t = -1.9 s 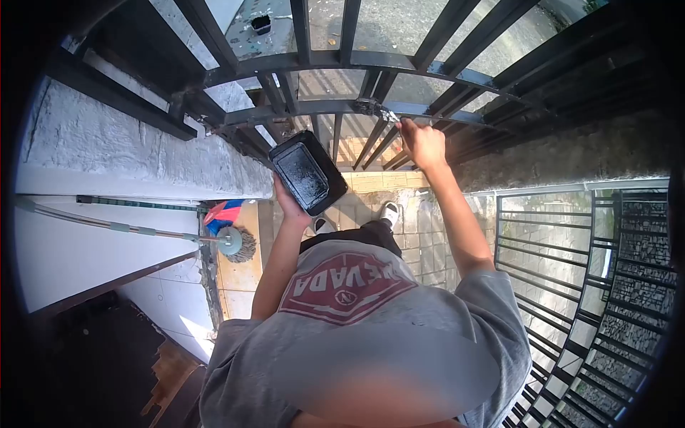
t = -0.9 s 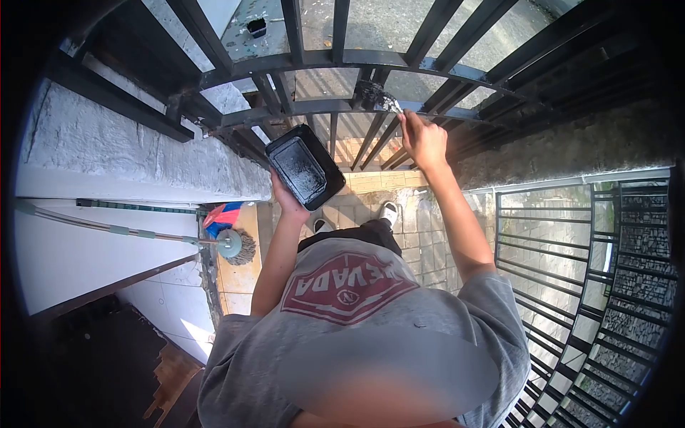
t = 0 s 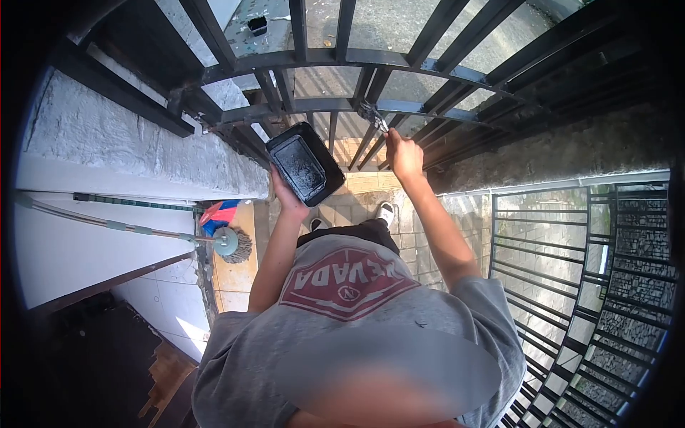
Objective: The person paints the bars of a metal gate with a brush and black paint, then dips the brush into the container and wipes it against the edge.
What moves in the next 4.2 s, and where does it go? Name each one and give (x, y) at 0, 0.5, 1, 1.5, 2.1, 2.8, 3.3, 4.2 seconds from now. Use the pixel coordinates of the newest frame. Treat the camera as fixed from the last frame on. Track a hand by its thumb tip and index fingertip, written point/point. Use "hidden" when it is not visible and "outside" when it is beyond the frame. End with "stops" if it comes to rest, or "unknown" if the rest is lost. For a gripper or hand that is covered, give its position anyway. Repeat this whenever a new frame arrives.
black rectangular paint container: (305, 164) (297, 163) (295, 163) (292, 160) (306, 159) (324, 165) (348, 173) (366, 177)
paintbrush: (381, 125) (379, 135) (379, 128) (374, 135) (372, 128) (385, 127) (393, 125) (417, 107)
left hand: (272, 165)/(293, 151) (265, 165)/(288, 151) (263, 165)/(286, 149) (259, 161)/(282, 147) (273, 164)/(296, 147) (294, 177)/(311, 155) (324, 191)/(333, 163) (341, 194)/(350, 163)
right hand: (387, 138)/(391, 132) (377, 161)/(381, 145) (384, 130)/(382, 129) (382, 157)/(384, 138) (381, 150)/(380, 135) (394, 145)/(390, 129) (404, 141)/(398, 125) (418, 134)/(421, 109)

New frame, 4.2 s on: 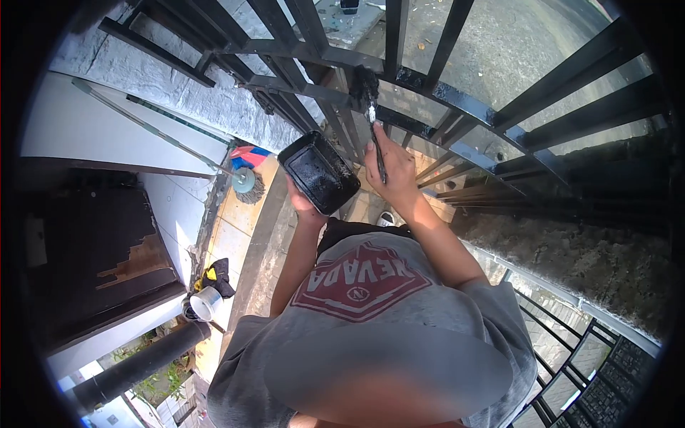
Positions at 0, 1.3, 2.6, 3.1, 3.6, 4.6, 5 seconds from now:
black rectangular paint container: (319, 173) (324, 170) (326, 171) (324, 170) (323, 169) (305, 138) (298, 133)
paintbrush: (372, 120) (366, 125) (365, 111) (365, 120) (368, 132) (368, 140) (344, 137)
left hand: (286, 177)/(310, 154) (293, 175)/(317, 151) (296, 167)/(322, 148) (294, 167)/(320, 148) (293, 167)/(320, 150) (280, 129)/(305, 123) (274, 122)/(296, 118)
right hand: (367, 149)/(373, 123) (364, 151)/(370, 129) (363, 138)/(369, 118) (362, 142)/(367, 124) (366, 146)/(369, 132) (367, 145)/(370, 138) (340, 147)/(348, 138)

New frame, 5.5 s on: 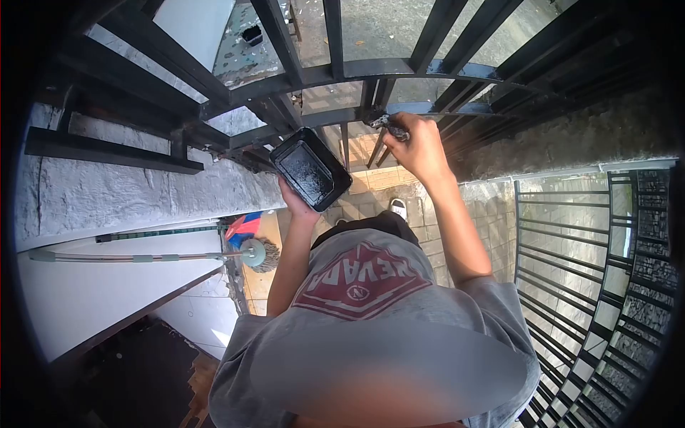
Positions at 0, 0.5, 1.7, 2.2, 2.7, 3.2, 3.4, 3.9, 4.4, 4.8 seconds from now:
black rectangular paint container: (310, 169) hidden (303, 175) (296, 182) (301, 181) (285, 188) (290, 190) (290, 189) (300, 183) (299, 185)
paintbrush: (386, 124) (383, 134) (343, 123) (358, 112) (357, 115) (359, 112) (325, 117) (350, 111) (356, 110) (370, 150)
right hand: (388, 133)/(395, 118) (381, 134)/(389, 137) (323, 125)/(333, 125) (305, 122)/(323, 122) (303, 130)/(318, 129) (300, 128)/(317, 128) (280, 151)/(296, 144) (293, 127)/(308, 123) (299, 132)/(318, 129) (342, 205)/(367, 195)

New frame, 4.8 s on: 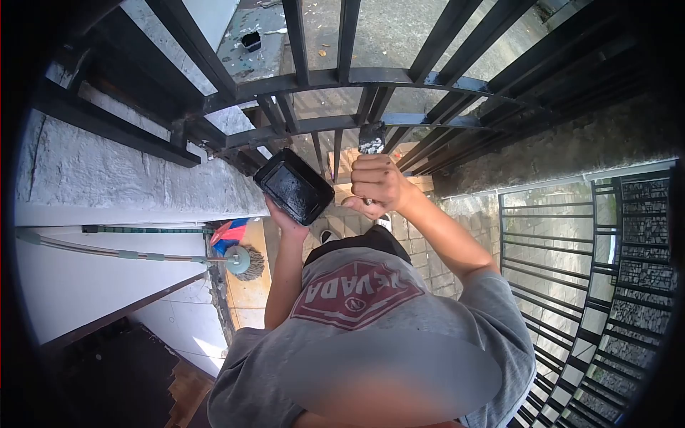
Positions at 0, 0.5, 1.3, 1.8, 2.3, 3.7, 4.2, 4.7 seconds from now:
black rectangular paint container: (293, 187) (281, 199) (282, 190) (281, 199) (292, 192) (291, 190) (290, 196) (293, 190)
paintbrush: (370, 150) (348, 143) (366, 119) (357, 114) (358, 125) (423, 124) (401, 130) (376, 142)
left hand: (266, 191)/(286, 173) (254, 205)/(270, 183) (257, 195)/(274, 175) (256, 202)/(271, 181) (268, 190)/(287, 170) (264, 194)/(281, 176) (262, 199)/(279, 179) (264, 192)/(283, 174)
right hand: (342, 202)/(366, 193) (335, 151)/(346, 141) (301, 146)/(324, 141) (292, 132)/(308, 129) (311, 171)/(324, 160) (436, 142)/(430, 129) (397, 152)/(407, 135) (377, 166)/(384, 149)

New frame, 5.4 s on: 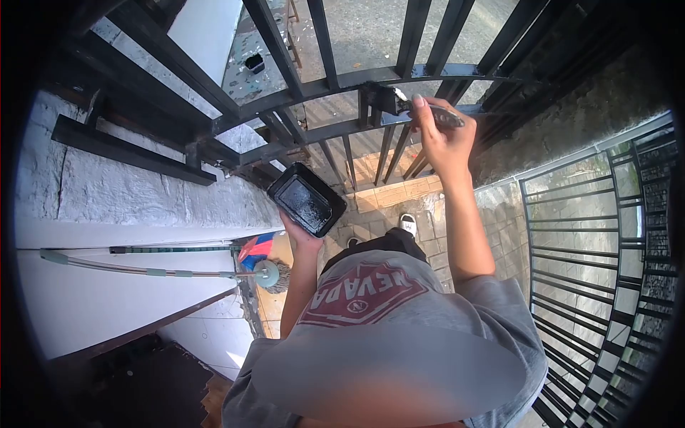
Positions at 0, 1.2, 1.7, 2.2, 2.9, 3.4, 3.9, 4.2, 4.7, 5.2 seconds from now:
black rectangular paint container: (306, 199) (307, 200) (311, 194) (318, 185) (321, 173) (329, 176) (334, 193) (342, 181) (303, 187) (311, 179)
paintbrush: (411, 106) (425, 70) (399, 23) outside (336, 148) (348, 191) (403, 194) (393, 173) (332, 164) (308, 170)
left hand: (280, 204)/(296, 185) (281, 206)/(296, 188) (283, 201)/(298, 184) (291, 191)/(307, 175) (289, 173)/(316, 159) (298, 193)/(314, 170) (306, 224)/(310, 186) (318, 206)/(334, 171) (278, 186)/(300, 162) unknown
right hand: (417, 98)/(415, 101) (430, 68)/(439, 77) (401, 32)/(412, 48) outside (333, 147)/(357, 151) (356, 204)/(360, 201) (407, 173)/(421, 184) (392, 156)/(411, 174) (334, 140)/(348, 162) (312, 150)/(324, 174)

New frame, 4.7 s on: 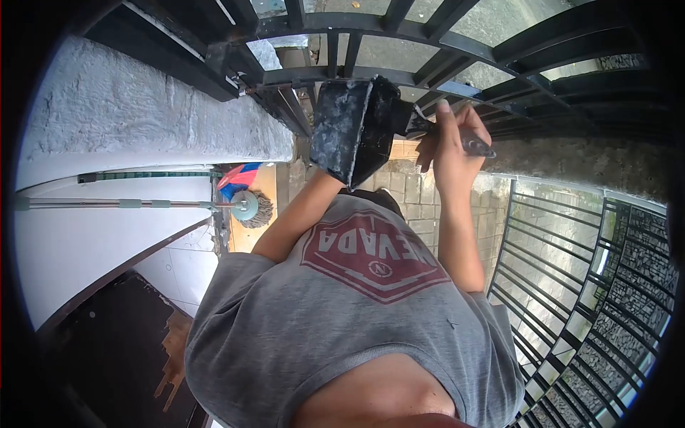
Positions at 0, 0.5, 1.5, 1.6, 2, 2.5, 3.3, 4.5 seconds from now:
black rectangular paint container: (353, 131) (364, 124) (385, 112) (387, 107) (374, 102) (365, 108) (368, 112) (365, 116)
paintbrush: (430, 126) (400, 122) (414, 156) (423, 152) (400, 147) hidden hidden hidden
right hand: (443, 102)/(449, 132) (415, 101)/(419, 134) (416, 131)/(414, 154) (424, 131)/(420, 155) (413, 126)/(410, 141) unknown

